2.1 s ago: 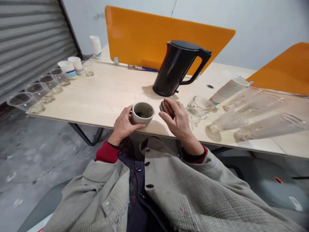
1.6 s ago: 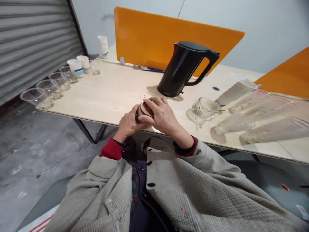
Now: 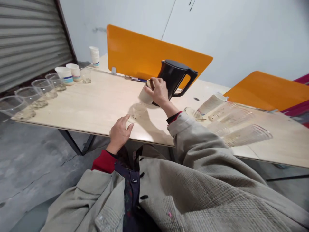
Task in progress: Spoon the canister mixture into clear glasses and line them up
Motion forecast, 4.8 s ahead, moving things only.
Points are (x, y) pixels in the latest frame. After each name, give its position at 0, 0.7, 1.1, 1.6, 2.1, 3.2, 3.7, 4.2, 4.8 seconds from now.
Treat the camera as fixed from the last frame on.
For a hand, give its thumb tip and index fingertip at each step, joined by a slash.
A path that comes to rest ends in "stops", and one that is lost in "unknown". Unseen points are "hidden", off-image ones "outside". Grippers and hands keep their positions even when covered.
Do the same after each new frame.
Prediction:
beige ceramic canister: (146, 95) (135, 98) (137, 98) (140, 97) stops
round wooden canister lid: (151, 84) (136, 89) (139, 90) stops
black electric kettle: (172, 79) (172, 79) (172, 79) (172, 79) (172, 79) (172, 79) (168, 83) (174, 90) (200, 117)
left hand: (131, 124)/(130, 115) (133, 126)/(132, 119) (133, 125)/(132, 119) (133, 125)/(132, 117) (133, 126)/(132, 115) (135, 129)/(135, 121) (135, 128)/(135, 121) (135, 128)/(135, 121) (138, 128)/(137, 122)
right hand: (144, 86)/(149, 78) (132, 94)/(133, 85) (134, 95)/(136, 86) (151, 94)/(146, 103) (143, 106)/(139, 104) (172, 84)/(179, 78) (190, 71)/(188, 76) unknown

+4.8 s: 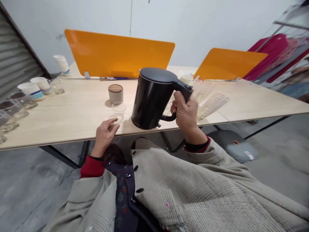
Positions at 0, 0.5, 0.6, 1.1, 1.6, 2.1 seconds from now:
black electric kettle: (153, 99) (156, 109) (157, 109) (157, 109) (152, 108) (149, 105)
left hand: (120, 125)/(119, 120) (145, 131)/(134, 113) (148, 133)/(136, 115) (160, 131)/(150, 120) (157, 125)/(148, 118) (154, 120)/(147, 115)
right hand: (174, 88)/(177, 99) (189, 99)/(191, 110) (192, 97)/(193, 108) (176, 83)/(184, 88) (155, 76)/(162, 80) (147, 75)/(155, 77)

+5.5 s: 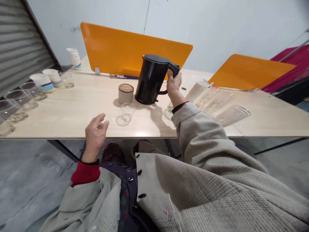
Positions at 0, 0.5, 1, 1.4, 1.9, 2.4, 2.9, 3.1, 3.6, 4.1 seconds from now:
left hand: (108, 121)/(106, 116) (113, 114)/(108, 105) (119, 118)/(115, 110) stops
right hand: (170, 68)/(170, 68) (139, 118)/(143, 110) (132, 121)/(138, 112) stops

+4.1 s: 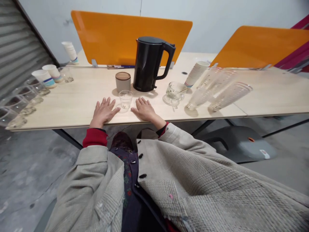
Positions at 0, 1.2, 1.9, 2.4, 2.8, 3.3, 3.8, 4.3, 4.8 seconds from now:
right hand: (131, 109)/(136, 100) (131, 109)/(136, 100) (130, 110)/(135, 101) (131, 110)/(135, 101) (133, 109)/(136, 101) (134, 109)/(135, 101) (155, 94)/(158, 85) (183, 87)/(182, 88) (186, 88)/(181, 90)

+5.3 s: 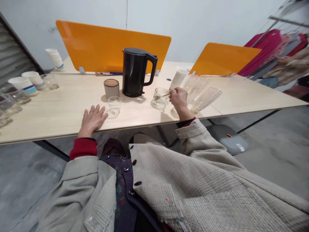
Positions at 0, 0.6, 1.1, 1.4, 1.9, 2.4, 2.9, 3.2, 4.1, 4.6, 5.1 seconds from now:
small gold spoon: (164, 96) (173, 88) (131, 95) (121, 103) (119, 104) (117, 105) (119, 100) (144, 84) (164, 97) stops
right hand: (173, 92)/(168, 93) (186, 86)/(184, 87) (140, 83)/(141, 92) (124, 95)/(124, 101) (120, 94)/(119, 99) (120, 94)/(119, 100) (123, 88)/(124, 96) (158, 75)/(152, 82) (168, 88)/(171, 90) (128, 110)/(130, 102) (119, 115)/(122, 106)

